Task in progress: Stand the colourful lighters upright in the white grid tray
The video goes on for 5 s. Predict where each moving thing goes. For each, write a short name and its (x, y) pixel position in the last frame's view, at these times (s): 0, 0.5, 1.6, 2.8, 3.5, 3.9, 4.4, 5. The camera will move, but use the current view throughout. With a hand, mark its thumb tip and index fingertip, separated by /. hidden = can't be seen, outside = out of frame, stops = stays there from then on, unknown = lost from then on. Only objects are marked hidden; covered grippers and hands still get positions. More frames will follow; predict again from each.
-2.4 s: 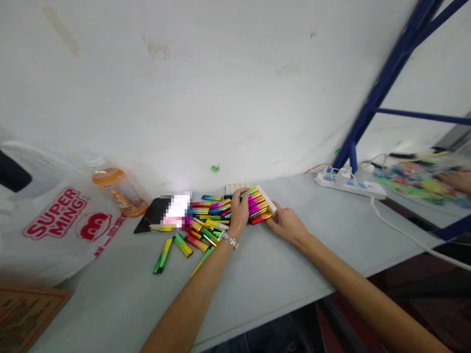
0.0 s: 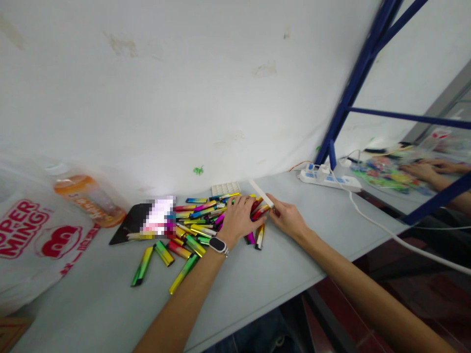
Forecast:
white grid tray: (261, 193) (270, 188) (255, 187) (185, 194) (182, 197) (195, 194) stops
bunch of colourful lighters: (255, 212) (256, 209) (252, 216) (233, 226) stops
left hand: (264, 217)/(258, 204) (260, 214)/(256, 213) (246, 203)/(248, 202) (190, 213)/(191, 209) (186, 204)/(183, 203) (187, 202)/(186, 205) (195, 200)/(191, 202) (195, 206)/(195, 201)
right hand: (272, 211)/(265, 195) (276, 204)/(272, 195) (265, 202)/(263, 201) (203, 194)/(208, 189) (206, 196)/(211, 194) (221, 190)/(225, 183) (217, 198)/(216, 198) (220, 198)/(219, 197)

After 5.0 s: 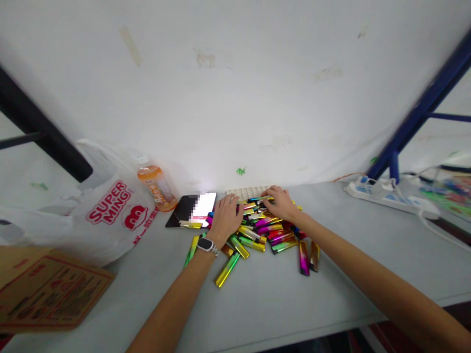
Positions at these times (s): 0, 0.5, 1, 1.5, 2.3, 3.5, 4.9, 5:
gold and silver lighter: hidden hidden hidden (266, 204) (262, 193) (271, 211) stops
left hand: (242, 204)/(241, 199) (251, 206)/(251, 203) (253, 209)/(255, 209) (247, 208)/(250, 208) (242, 206)/(246, 208) (246, 210)/(251, 212) stops
right hand: (265, 199)/(263, 198) (262, 200)/(262, 201) (268, 192)/(266, 194) (266, 211)/(262, 208) (255, 196)/(257, 195) (270, 197)/(268, 216) (270, 201)/(266, 216) (270, 202)/(266, 217)

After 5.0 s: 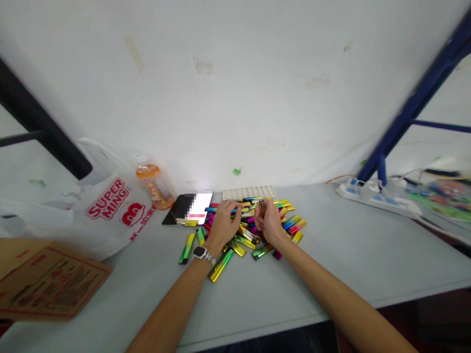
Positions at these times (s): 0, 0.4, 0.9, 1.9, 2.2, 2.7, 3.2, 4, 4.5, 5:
gold and silver lighter: (262, 209) (260, 209) (239, 203) (223, 186) stops
blue and gold lighter: hidden hidden hidden hidden hidden hidden hidden (243, 198) (234, 197) (226, 205)
left hand: (240, 208)/(244, 210) (242, 208)/(245, 210) (247, 204)/(244, 201) (226, 183)/(228, 180) (224, 184)/(227, 180) (217, 185)/(224, 181) (210, 194)/(217, 190) (220, 200)/(222, 199) (228, 198)/(227, 194) (233, 204)/(234, 208)
right hand: (262, 200)/(258, 214) (262, 196)/(255, 214) (248, 204)/(245, 206) (244, 208)/(243, 210) (245, 209)/(243, 210) (242, 203)/(238, 203) (237, 203)/(234, 201) (245, 203)/(242, 200) (239, 205)/(240, 205) (250, 207)/(253, 216)

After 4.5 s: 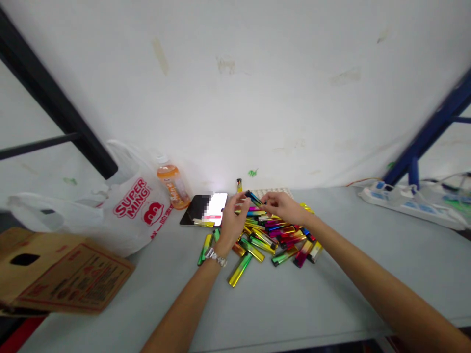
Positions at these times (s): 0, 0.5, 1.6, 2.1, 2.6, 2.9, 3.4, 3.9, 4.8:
blue and gold lighter: (254, 198) (248, 207) (252, 218) (252, 218) (252, 218) (250, 214) (259, 217) (251, 193) (243, 186)
left hand: (248, 200)/(247, 196) (255, 206)/(255, 210) (261, 211)/(254, 226) (258, 211)/(256, 224) (259, 211)/(255, 225) (260, 208)/(255, 216) (257, 209)/(263, 221) (238, 200)/(243, 209) (247, 208)/(246, 221)
right hand: (260, 208)/(260, 207) (272, 210)/(274, 219) (271, 213)/(274, 223) (270, 215)/(274, 224) (270, 215)/(273, 224) (270, 215)/(273, 224) (260, 223)/(254, 218) (257, 187)/(258, 184) (243, 182)/(243, 182)

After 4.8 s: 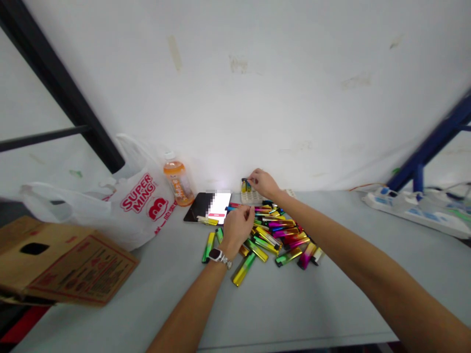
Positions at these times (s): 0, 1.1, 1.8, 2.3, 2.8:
magenta and gold lighter: hidden (261, 201) (277, 202) (265, 207) (252, 204)
left hand: (253, 208)/(251, 220) (246, 204)/(242, 218) (260, 210)/(254, 224) (272, 205)/(272, 202) (259, 202)/(264, 208)
right hand: (249, 181)/(248, 182) (265, 212)/(264, 208) (278, 199)/(276, 205) (267, 212)/(261, 212) (271, 219)/(272, 228)

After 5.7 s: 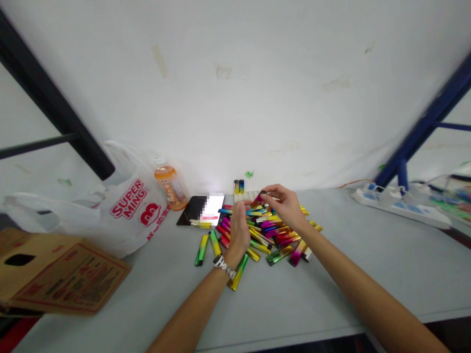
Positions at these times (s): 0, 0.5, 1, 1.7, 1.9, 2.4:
magenta and gold lighter: (258, 199) (246, 185) stops
blue and gold lighter: hidden hidden hidden (250, 210) (251, 211) (242, 203)
left hand: (241, 204)/(253, 207) (240, 207)/(249, 215) (231, 206)/(243, 215) (227, 204)/(239, 212) (227, 204)/(239, 212) (245, 204)/(244, 200)
right hand: (262, 196)/(263, 193) (247, 185)/(245, 184) (248, 188)/(243, 182) (250, 213)/(247, 206) (251, 219)/(250, 213) (248, 212)/(252, 210)

